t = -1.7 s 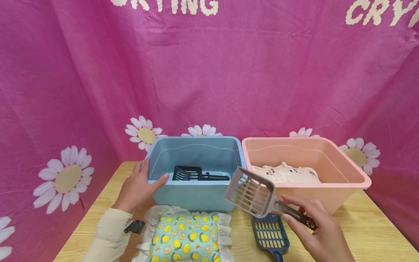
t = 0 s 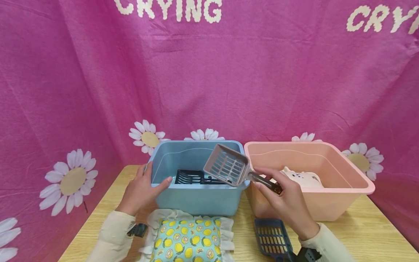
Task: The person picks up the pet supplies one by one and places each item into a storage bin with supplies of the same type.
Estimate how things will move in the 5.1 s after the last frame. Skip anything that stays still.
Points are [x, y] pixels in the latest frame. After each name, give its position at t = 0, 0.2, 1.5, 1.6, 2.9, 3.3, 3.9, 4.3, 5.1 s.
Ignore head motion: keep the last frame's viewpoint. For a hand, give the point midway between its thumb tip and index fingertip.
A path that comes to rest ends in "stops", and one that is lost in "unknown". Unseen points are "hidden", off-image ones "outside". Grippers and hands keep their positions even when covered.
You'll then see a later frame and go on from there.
grey-brown litter scoop: [236, 168] [233, 168] [211, 162] [209, 162] [196, 164] [195, 166] [195, 168] [196, 173] [196, 175]
right hand: [256, 176] [252, 174] [229, 166] [227, 166] [213, 164] [212, 166] [212, 167] [211, 169] [211, 172]

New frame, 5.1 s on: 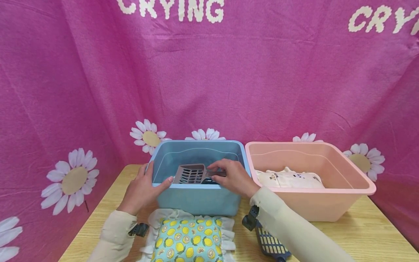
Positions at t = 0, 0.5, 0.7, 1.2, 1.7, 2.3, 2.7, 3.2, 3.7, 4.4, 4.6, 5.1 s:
right hand: [213, 172] [213, 172] [213, 171] [213, 171] [213, 171] [214, 168] [225, 169] [241, 179] [256, 189] [270, 203] [271, 210] [273, 222]

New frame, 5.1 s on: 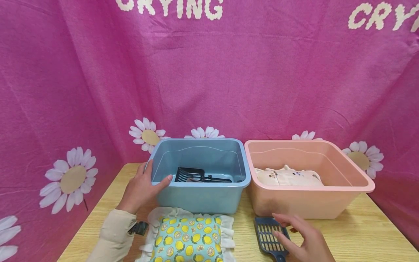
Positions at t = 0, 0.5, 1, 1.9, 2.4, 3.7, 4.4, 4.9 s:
right hand: [272, 220] [273, 230] [273, 238] [275, 245] [276, 247] [289, 250] [292, 250] [294, 250]

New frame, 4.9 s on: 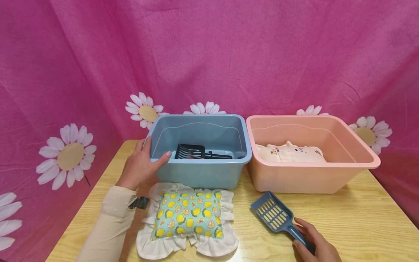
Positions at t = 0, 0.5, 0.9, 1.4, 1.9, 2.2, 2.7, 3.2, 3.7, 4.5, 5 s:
dark blue litter scoop: [278, 218] [280, 218] [280, 218] [280, 217] [280, 216] [280, 216] [280, 216] [281, 216] [280, 214] [279, 209] [276, 203]
right hand: [291, 225] [292, 224] [292, 223] [293, 224] [294, 224] [294, 224] [294, 223] [292, 222] [291, 220] [290, 214] [288, 209]

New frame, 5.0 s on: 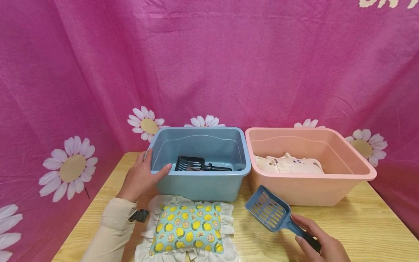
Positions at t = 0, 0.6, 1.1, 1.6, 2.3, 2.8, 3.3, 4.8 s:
dark blue litter scoop: [276, 214] [272, 208] [271, 204] [268, 196] [256, 174] [243, 162] [234, 153] [203, 145]
right hand: [288, 220] [287, 216] [286, 212] [286, 205] [275, 183] [262, 170] [252, 160] [220, 146]

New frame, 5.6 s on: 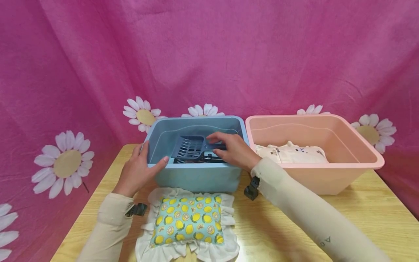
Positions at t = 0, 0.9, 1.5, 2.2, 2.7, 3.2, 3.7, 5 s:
dark blue litter scoop: [197, 148] [198, 152] [202, 156] [199, 159] stops
right hand: [212, 144] [213, 147] [213, 148] [212, 150] [212, 149] [212, 147] [214, 144] [212, 161]

